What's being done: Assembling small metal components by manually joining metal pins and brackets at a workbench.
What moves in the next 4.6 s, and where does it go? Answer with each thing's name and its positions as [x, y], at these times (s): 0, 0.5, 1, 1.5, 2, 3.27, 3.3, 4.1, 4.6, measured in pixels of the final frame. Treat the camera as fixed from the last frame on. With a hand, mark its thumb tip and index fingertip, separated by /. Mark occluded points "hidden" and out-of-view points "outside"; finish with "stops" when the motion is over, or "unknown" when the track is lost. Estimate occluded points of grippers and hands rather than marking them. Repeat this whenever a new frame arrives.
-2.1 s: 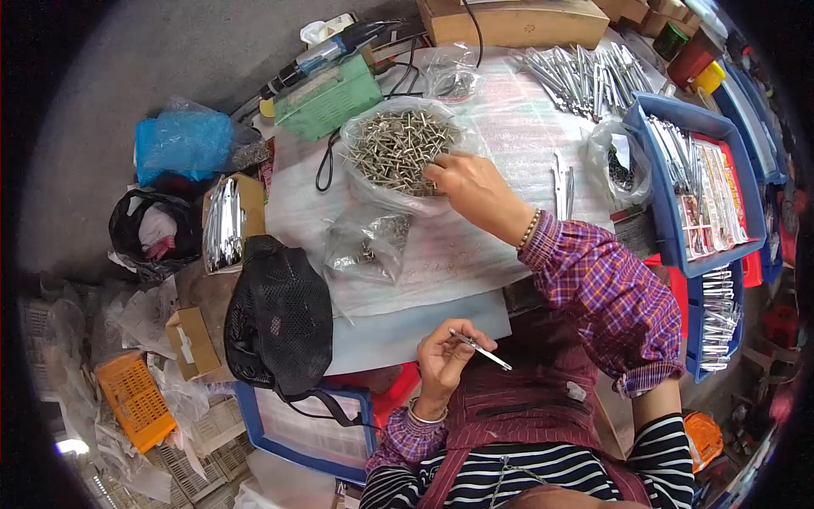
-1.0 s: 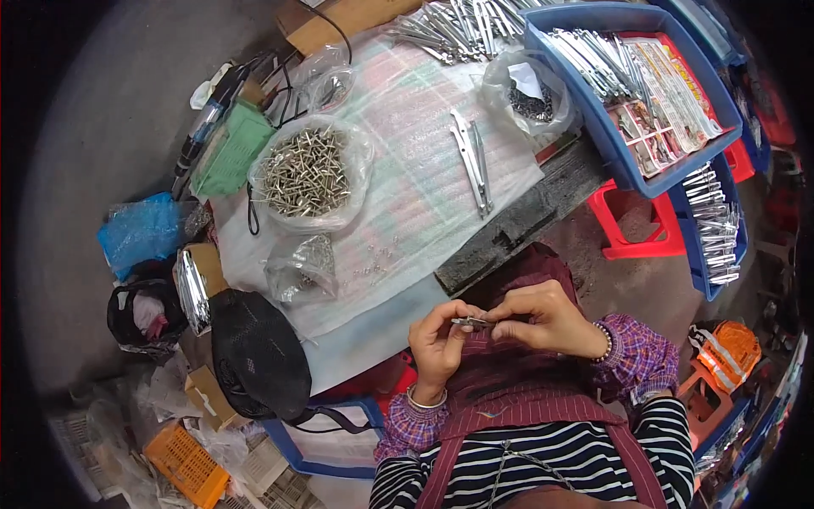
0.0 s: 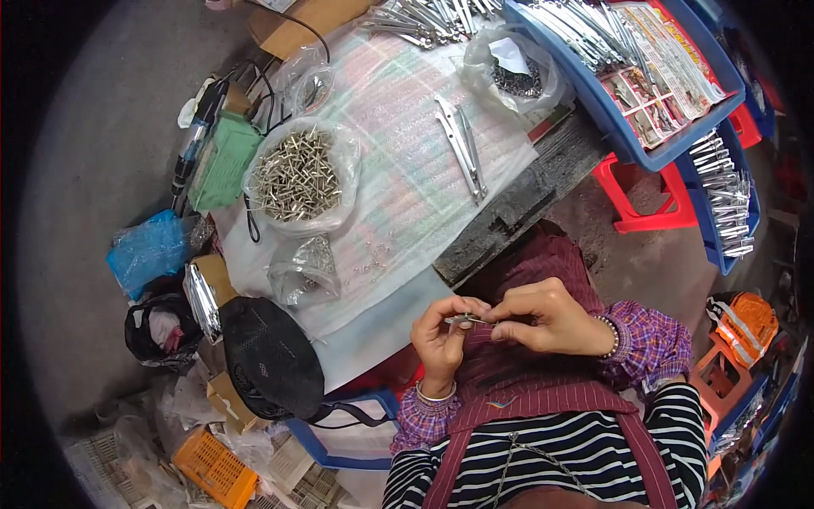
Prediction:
chrome metal lever arm: [458, 319] [462, 320] [466, 321] [474, 322] [474, 306] [455, 305] [456, 303] [453, 290] [437, 296]
chrome metal lever arm: [459, 145] [459, 145] [459, 145] [459, 145] [459, 145] [459, 145] [459, 145] [441, 134] [438, 132]
chrome metal lever arm: [457, 158] [457, 158] [457, 158] [457, 158] [457, 158] [457, 158] [457, 158] [433, 143] [433, 137]
chrome metal lever arm: [471, 149] [471, 149] [471, 149] [471, 149] [471, 149] [471, 149] [471, 149] [446, 129] hidden
right hand: [498, 336]/[490, 320] [503, 337]/[498, 323] [501, 337]/[493, 321] [508, 337]/[493, 321] [500, 318]/[493, 308] [476, 174]/[473, 137] [473, 173]/[469, 131] [453, 152]/[455, 131] [458, 148]/[460, 133]

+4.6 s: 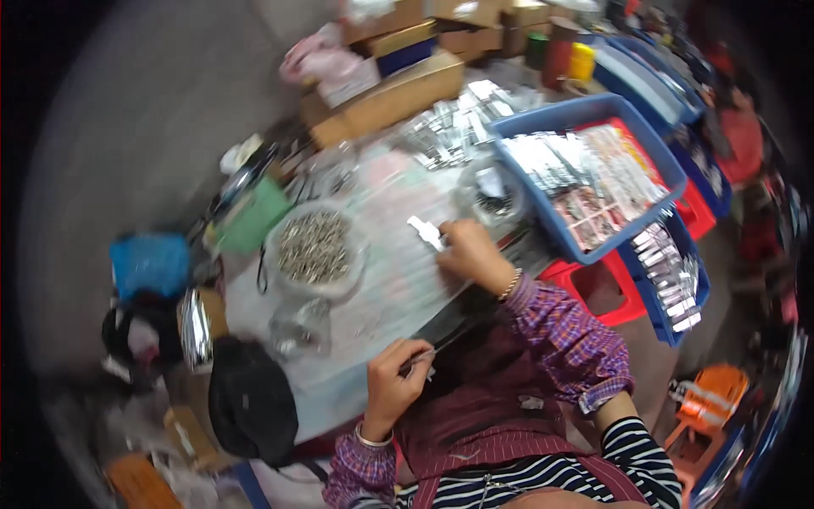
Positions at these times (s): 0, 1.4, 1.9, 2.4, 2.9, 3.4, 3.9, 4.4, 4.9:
chrome metal lever arm: [417, 360] [448, 218] [459, 205] [456, 204] [482, 190] [333, 354] [347, 372] [385, 356] [433, 359]
chrome metal lever arm: [432, 234] [523, 217] [530, 316] [523, 333] [509, 333] [430, 319] [382, 308] [451, 321] [482, 344]
chrome metal lever arm: [429, 238] [416, 251] stops
thin metal pin: hidden hidden hidden hidden hidden [348, 372] [361, 388] [400, 376] hidden
left hand: [428, 353]/[426, 349] [450, 221]/[457, 210] [497, 210]/[497, 210] [493, 213]/[492, 214] [484, 196]/[483, 186] [350, 351]/[349, 344] [366, 363]/[363, 359] [405, 350]/[404, 340] [455, 359]/[453, 347]
right hand: [445, 250]/[448, 239] [512, 223]/[501, 222] [530, 305]/[519, 309] [515, 329]/[506, 330] [506, 344]/[495, 345] [446, 327]/[439, 317] [406, 305]/[390, 301] [442, 322]/[437, 325] [471, 346]/[462, 348]

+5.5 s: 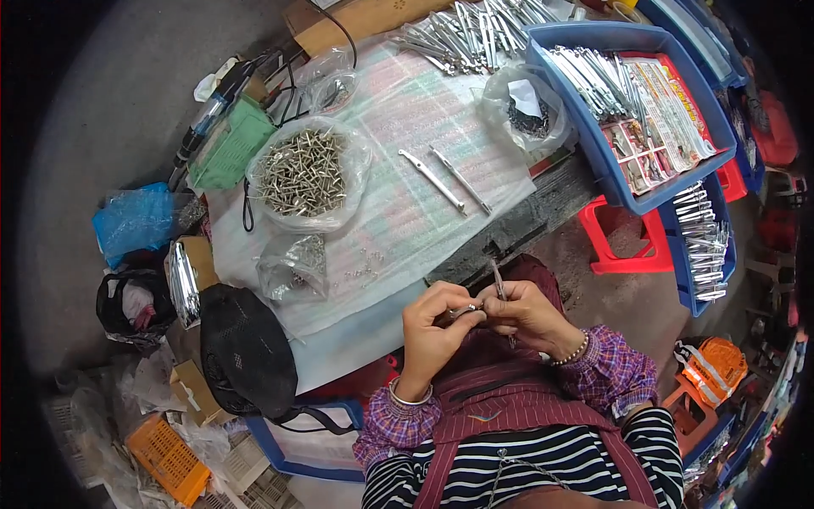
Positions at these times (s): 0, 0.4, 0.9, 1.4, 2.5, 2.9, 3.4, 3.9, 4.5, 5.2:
chrome metal lever arm: [458, 312] [456, 309] [456, 309] [460, 311] [425, 313] [414, 313] [412, 313] [426, 300] [465, 306] [473, 303]
chrome metal lever arm: [502, 302] [506, 302] [505, 296] [507, 293] [479, 204] [469, 179] [485, 211] [504, 253] [505, 308] [505, 315]
chrome metal lever arm: [431, 179] [431, 179] [431, 179] [431, 179] [431, 179] [431, 179] [453, 171] [456, 183] stops
thin metal pin: hidden hidden hidden hidden hidden [433, 337] [434, 336] [450, 321] hidden hidden
left hand: [477, 314]/[474, 304] [475, 311]/[473, 300] [478, 312]/[478, 299] [481, 309]/[478, 300] [431, 312]/[429, 308] [434, 310]/[430, 307] [437, 310]/[433, 306] [453, 294]/[448, 291] [486, 301]/[483, 296] [491, 310]/[486, 301]
right hand: [484, 299]/[475, 305] [488, 302]/[477, 304] [489, 304]/[478, 304] [491, 302]/[482, 302] [420, 385]/[418, 363] [436, 200]/[442, 194] [467, 176]/[482, 174] [502, 266]/[485, 251] [508, 299]/[496, 301] [507, 314]/[495, 307]

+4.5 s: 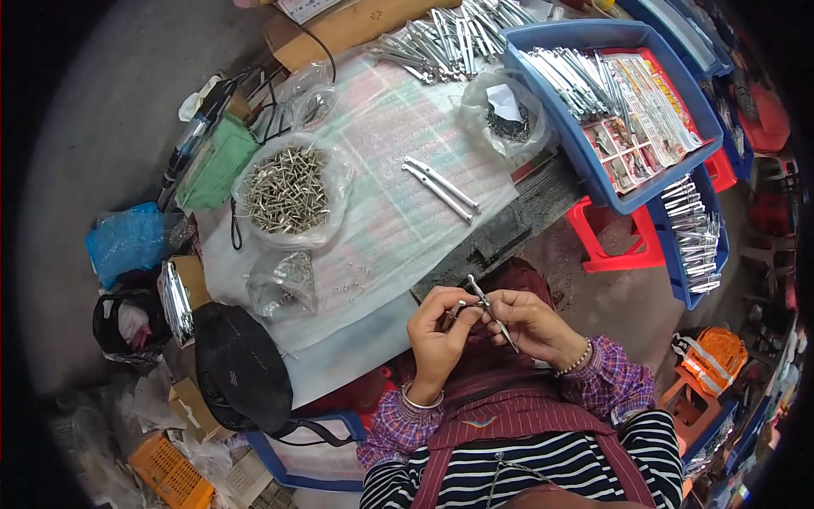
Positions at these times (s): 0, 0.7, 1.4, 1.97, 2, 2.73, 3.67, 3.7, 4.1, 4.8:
chrome metal lever arm: [453, 314] [461, 311] [453, 314] [472, 318] [473, 318] [474, 320] [476, 315] [477, 315] [481, 302] [488, 310]
thin metal pin: hidden hidden hidden [492, 312] [493, 312] [497, 310] [503, 312] [504, 311] [506, 300] [505, 312]
left hand: [474, 309]/[470, 303] [479, 317]/[473, 308] [485, 318]/[475, 305] [485, 318]/[482, 303] [485, 320]/[482, 304] [482, 323]/[477, 310] [482, 319]/[480, 308] stops
right hand: [496, 305]/[484, 308] [495, 320]/[483, 314] [498, 327]/[484, 315] [503, 320]/[490, 308] [505, 319]/[491, 307] [505, 311]/[496, 298] [496, 319]/[496, 307] [495, 320]/[495, 309] [499, 307]/[496, 296] [494, 317]/[495, 306]

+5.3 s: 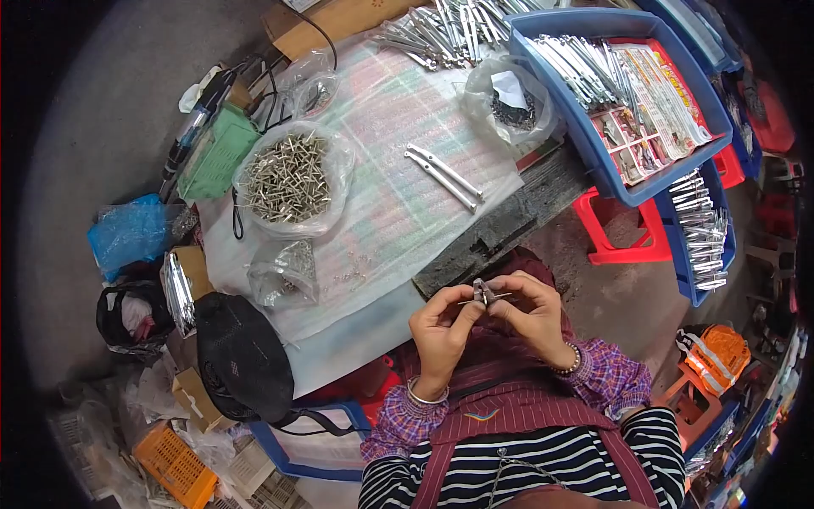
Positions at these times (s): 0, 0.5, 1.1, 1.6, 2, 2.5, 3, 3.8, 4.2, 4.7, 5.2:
chrome metal lever arm: [478, 294] [483, 294] [476, 301] [470, 292] [467, 299] [464, 302] [464, 302] [467, 306] [473, 294] [466, 305] [467, 300]
thin metal pin: [500, 295] [471, 301] [463, 298] [461, 301] [487, 298] [457, 311] [484, 299] [485, 294] [495, 287] [486, 294] [489, 291]
right hand: [491, 304]/[490, 290] [485, 314]/[490, 307] [486, 308]/[488, 299] [484, 318]/[484, 297] [486, 321]/[484, 301] [486, 323]/[483, 303] [484, 324]/[481, 306] [487, 329]/[481, 315] [490, 324]/[483, 309] stops

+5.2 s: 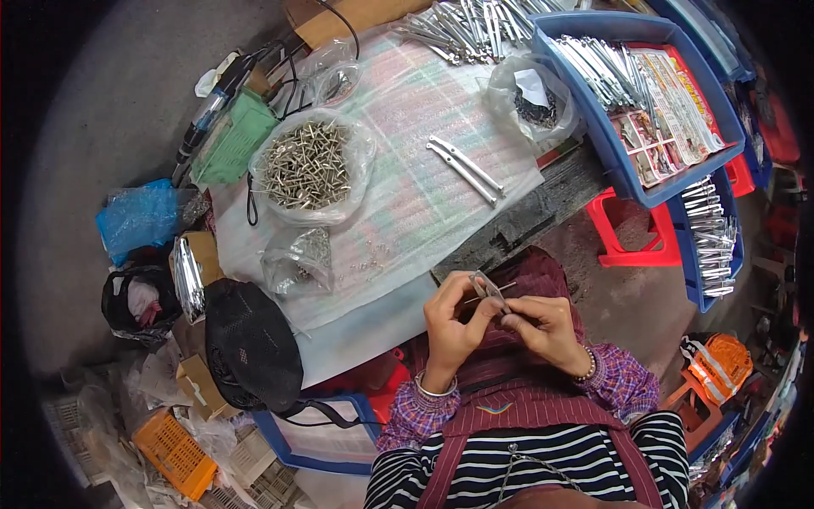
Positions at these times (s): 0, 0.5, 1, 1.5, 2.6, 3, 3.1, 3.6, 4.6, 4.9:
chrome metal lever arm: [485, 294] [488, 292] [482, 297] [472, 292] [427, 270] [390, 289] [392, 293] [419, 272] stops
chrome metal lever arm: [495, 293] [498, 290] [494, 295] [484, 292] [462, 249] [452, 212] stops
thin metal pin: [506, 286] [508, 285] [504, 289] [497, 287] [417, 275] [386, 270] [391, 273] [435, 259] [480, 254] [482, 246]
left hand: [493, 291]/[486, 295] [497, 295]/[491, 292] [491, 293]/[485, 299] [476, 300]/[473, 286] [426, 271]/[419, 260] [373, 282]/[365, 270] [377, 283]/[370, 272] [412, 271]/[405, 257] [415, 269]/[414, 260] [413, 269]/[413, 260]
right hand: [505, 320]/[503, 306] [507, 319]/[504, 304] [505, 324]/[501, 309] [499, 305]/[495, 287] [479, 253]/[482, 244] [459, 218]/[452, 208] [462, 216]/[452, 208] [434, 271]/[428, 250] [491, 222]/[479, 232] [495, 236]/[479, 249]

